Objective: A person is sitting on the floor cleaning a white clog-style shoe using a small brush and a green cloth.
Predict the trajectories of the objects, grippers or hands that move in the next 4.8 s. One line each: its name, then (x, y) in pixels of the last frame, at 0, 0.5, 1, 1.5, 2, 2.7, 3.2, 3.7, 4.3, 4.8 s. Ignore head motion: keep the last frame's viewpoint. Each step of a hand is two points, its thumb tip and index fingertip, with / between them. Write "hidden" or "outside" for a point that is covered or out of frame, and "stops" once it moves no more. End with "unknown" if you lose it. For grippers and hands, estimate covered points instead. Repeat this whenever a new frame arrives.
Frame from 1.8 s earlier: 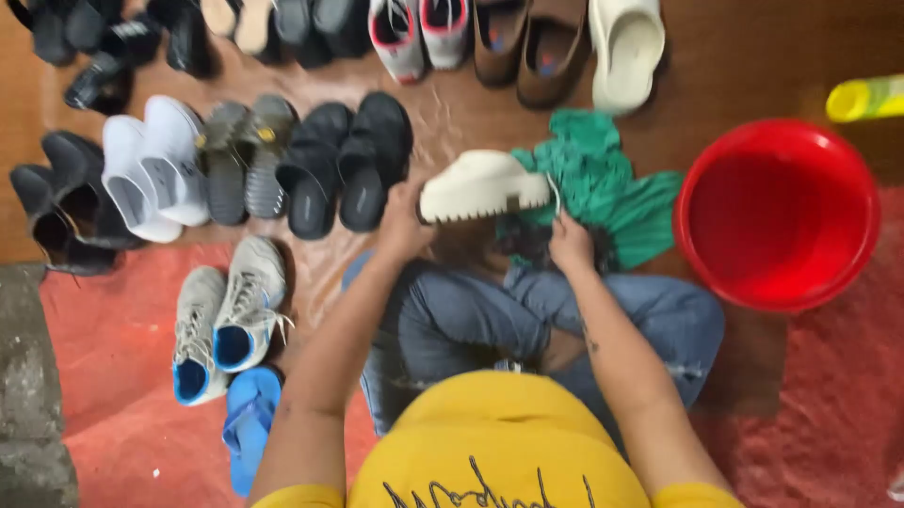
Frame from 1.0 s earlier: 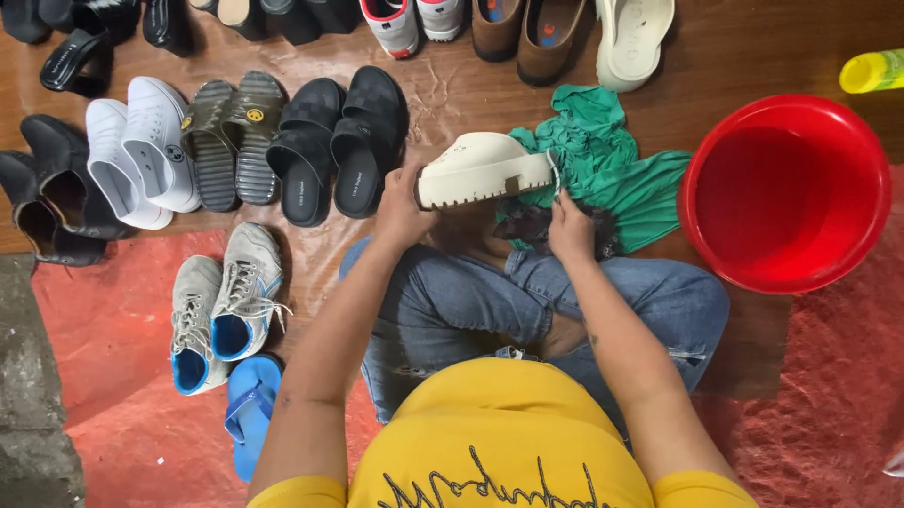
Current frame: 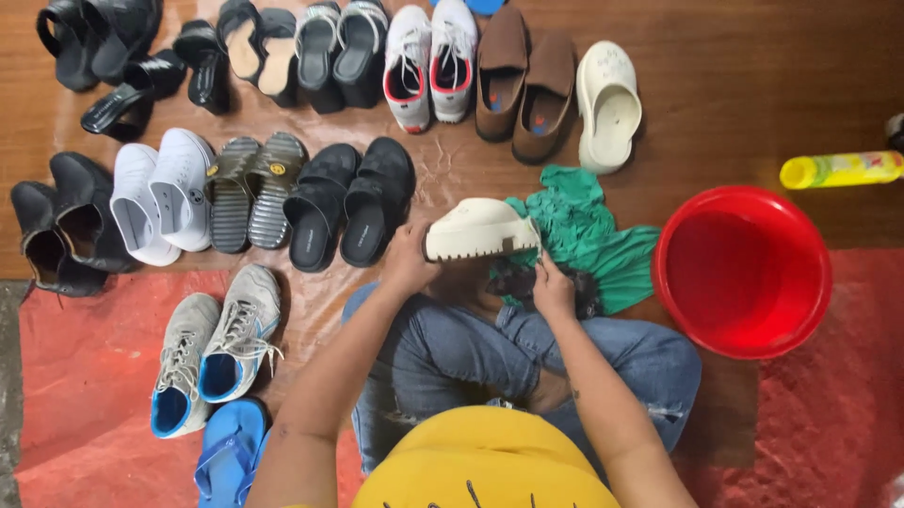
toothbrush: (538, 241) (546, 249) (547, 245) (542, 245) (531, 246) (544, 247) (513, 252) (520, 244) (490, 253) (484, 252)
right hand: (538, 269)/(542, 254) (544, 271)/(546, 261) (546, 269)/(550, 258) (543, 269)/(545, 253) (535, 272)/(537, 255) (544, 270)/(546, 252) (517, 283)/(521, 264) (524, 270)/(524, 254) (502, 284)/(498, 262) (495, 284)/(492, 263)

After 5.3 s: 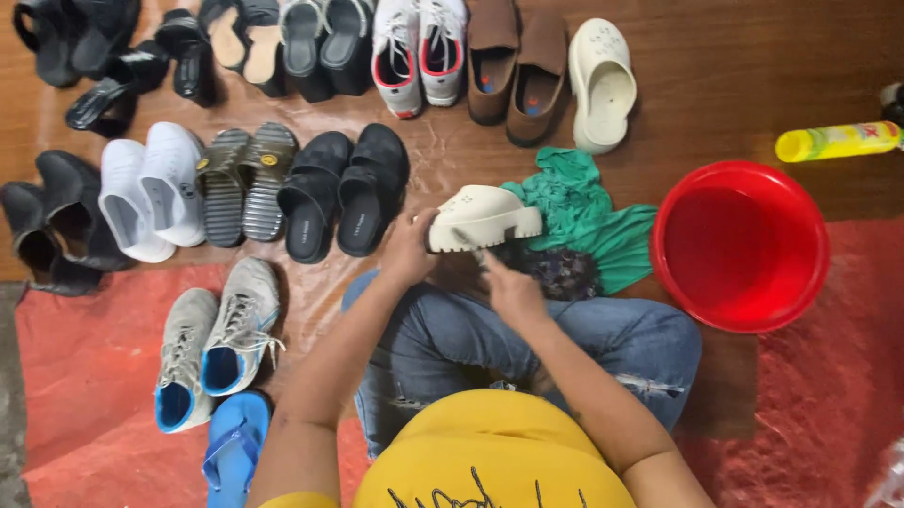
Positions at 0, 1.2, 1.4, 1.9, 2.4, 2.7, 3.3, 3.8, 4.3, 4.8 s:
cream platform clog: (483, 220) (483, 227) (497, 224) (464, 234) (509, 216) (497, 224) (505, 238) (486, 227) (483, 225) (497, 234)
toothbrush: (473, 247) (547, 240) (552, 240) (554, 246) (559, 239) (516, 265) (537, 253) (530, 259) (541, 234) (543, 224)
left hand: (441, 251)/(439, 212) (434, 260)/(431, 220) (469, 271)/(448, 215) (532, 233)/(529, 219) (501, 250)/(487, 212) (498, 261)/(474, 219) (497, 290)/(494, 243) (487, 264)/(445, 215) (484, 273)/(462, 223) (487, 295)/(485, 242)
right hand: (489, 279)/(484, 256) (548, 266)/(552, 251) (552, 265)/(553, 252) (553, 267)/(555, 254) (557, 266)/(558, 256) (523, 290)/(527, 276) (543, 282)/(545, 270) (543, 286)/(543, 275) (551, 270)/(549, 240) (563, 231)/(561, 224)

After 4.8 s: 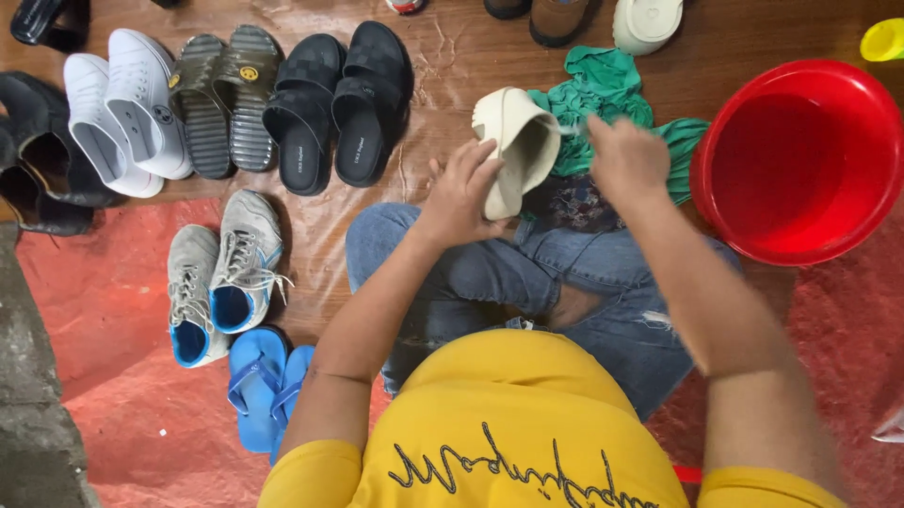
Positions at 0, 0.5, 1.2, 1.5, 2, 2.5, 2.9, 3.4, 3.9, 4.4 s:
toothbrush: (572, 130) (520, 205) (518, 187) (518, 174) (528, 179) (541, 194) (553, 199) (552, 199) (528, 179) (514, 180)
left hand: (503, 220)/(501, 160) (500, 202)/(477, 130) (503, 204)/(476, 133) (504, 206)/(475, 134) (507, 216)/(491, 143) (503, 211)/(492, 143) (502, 227)/(521, 171) (503, 228)/(518, 171) (499, 212)/(482, 144) (502, 206)/(475, 139)
right hand: (595, 138)/(593, 129) (538, 247)/(538, 226) (539, 226)/(530, 185) (538, 214)/(525, 171) (544, 222)/(530, 181) (557, 245)/(547, 203) (560, 213)/(549, 180) (555, 223)/(552, 189) (541, 232)/(534, 189) (535, 234)/(521, 185)

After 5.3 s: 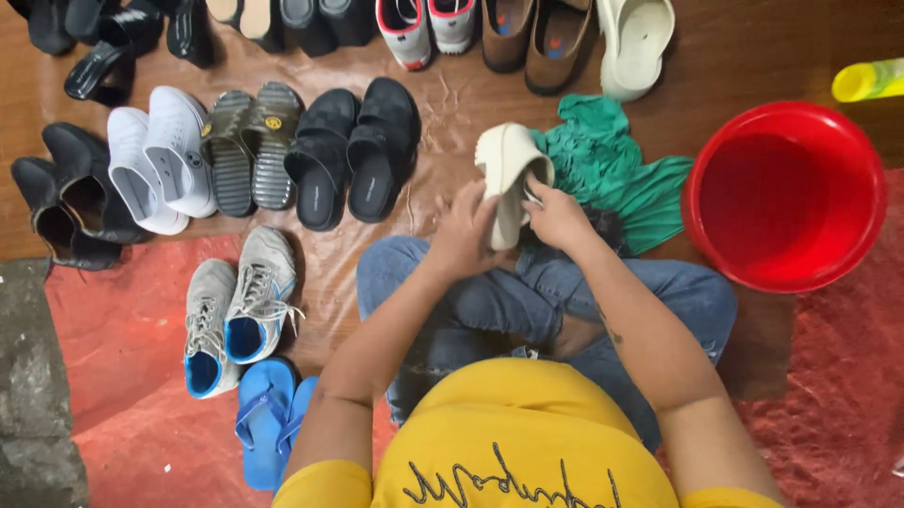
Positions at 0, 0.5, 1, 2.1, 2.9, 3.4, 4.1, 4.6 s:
cream platform clog: (511, 179) (515, 180) (510, 180) (497, 175) (495, 170) (486, 172) (485, 168) (497, 160)
toothbrush: (530, 192) (532, 204) (530, 204) (518, 204) (530, 199) (517, 195) (617, 176) (648, 160)
left hand: (502, 251)/(497, 197) (503, 253)/(501, 194) (496, 253)/(497, 195) (492, 243)/(470, 180) (495, 230)/(465, 171) (484, 202)/(440, 164) (486, 206)/(438, 159) (502, 226)/(454, 164)
right hand: (527, 204)/(527, 176) (528, 221)/(527, 196) (529, 221)/(526, 193) (522, 244)/(520, 215) (542, 240)/(540, 211) (533, 235)/(524, 204) (611, 214)/(620, 192) (638, 201)/(649, 179)

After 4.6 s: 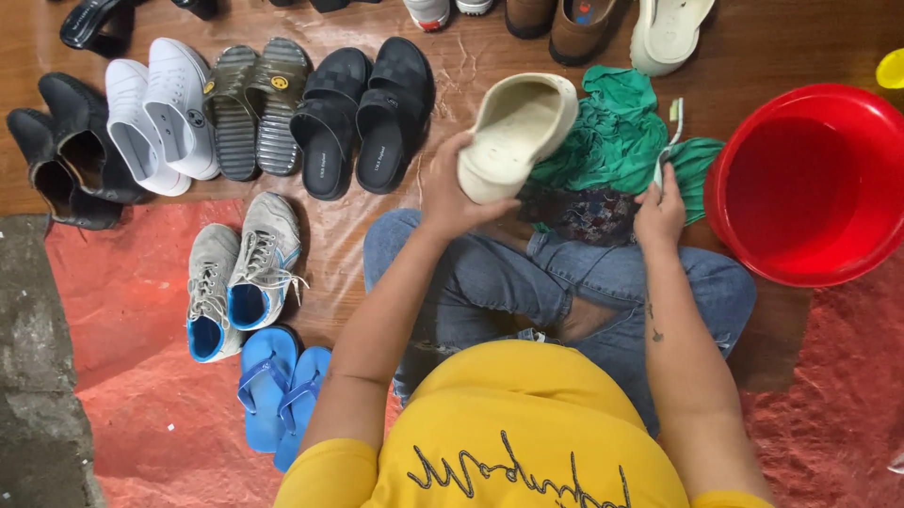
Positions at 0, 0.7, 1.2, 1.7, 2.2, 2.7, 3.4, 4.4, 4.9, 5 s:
cream platform clog: (517, 134) (539, 156) (528, 154) stops
toothbrush: (668, 144) (562, 192) (535, 216) (526, 215) (527, 214) (522, 210) (537, 182) (674, 152) (668, 164) (668, 164)
left hand: (517, 206)/(471, 136) (507, 237)/(522, 163) (513, 229)/(497, 148) (515, 229)/(492, 146) (511, 231)/(493, 147) (514, 229)/(492, 147) (511, 227)/(491, 147) (512, 219)/(482, 142) stops
right hand: (654, 186)/(667, 164) (571, 234)/(568, 204) (547, 261)/(541, 229) (543, 270)/(533, 240) (543, 267)/(533, 238) (537, 258)/(530, 226) (546, 223)/(542, 193) (660, 195)/(671, 171) (583, 231)/(595, 203) (585, 223)/(593, 209)

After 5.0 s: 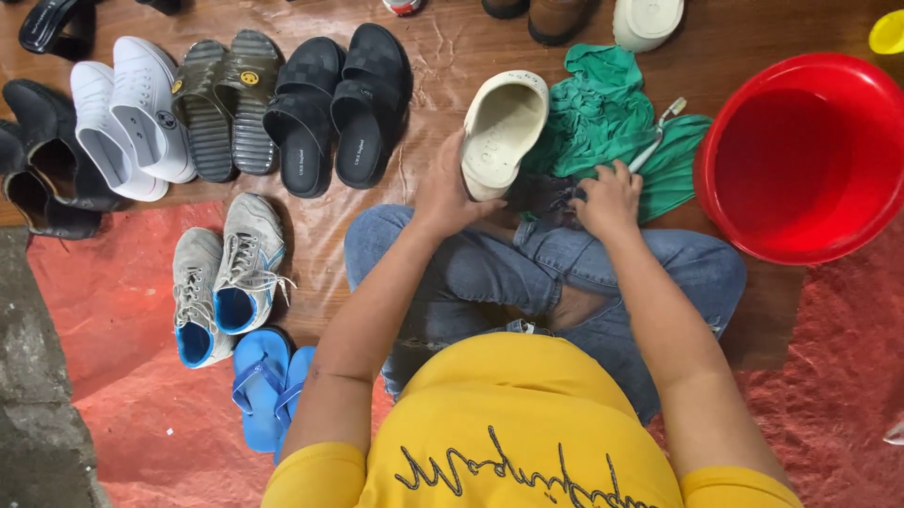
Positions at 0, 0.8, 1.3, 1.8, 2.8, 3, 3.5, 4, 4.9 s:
cream platform clog: (504, 133) (513, 121) (511, 133) (504, 134) (521, 119) (524, 127) (523, 113) (529, 122) (548, 136)
dark patterned rag: (559, 199) (486, 129) (485, 167) (490, 169) (431, 165) (455, 188) (502, 123) (506, 189) (461, 216)
left hand: (501, 205)/(462, 127) (499, 214)/(485, 133) (500, 229)/(502, 144) (502, 222)/(488, 142) (502, 222)/(493, 141) (510, 219)/(495, 135) (515, 214)/(500, 134) (509, 218)/(522, 151) (510, 221)/(527, 148)
right hand: (574, 203)/(581, 187) (491, 182)/(508, 135) (549, 114)/(552, 108) (523, 131)/(525, 129) (525, 178)/(507, 157) (544, 203)/(522, 191) (533, 142)/(527, 121) (552, 152)/(552, 140) (555, 238)/(542, 234)

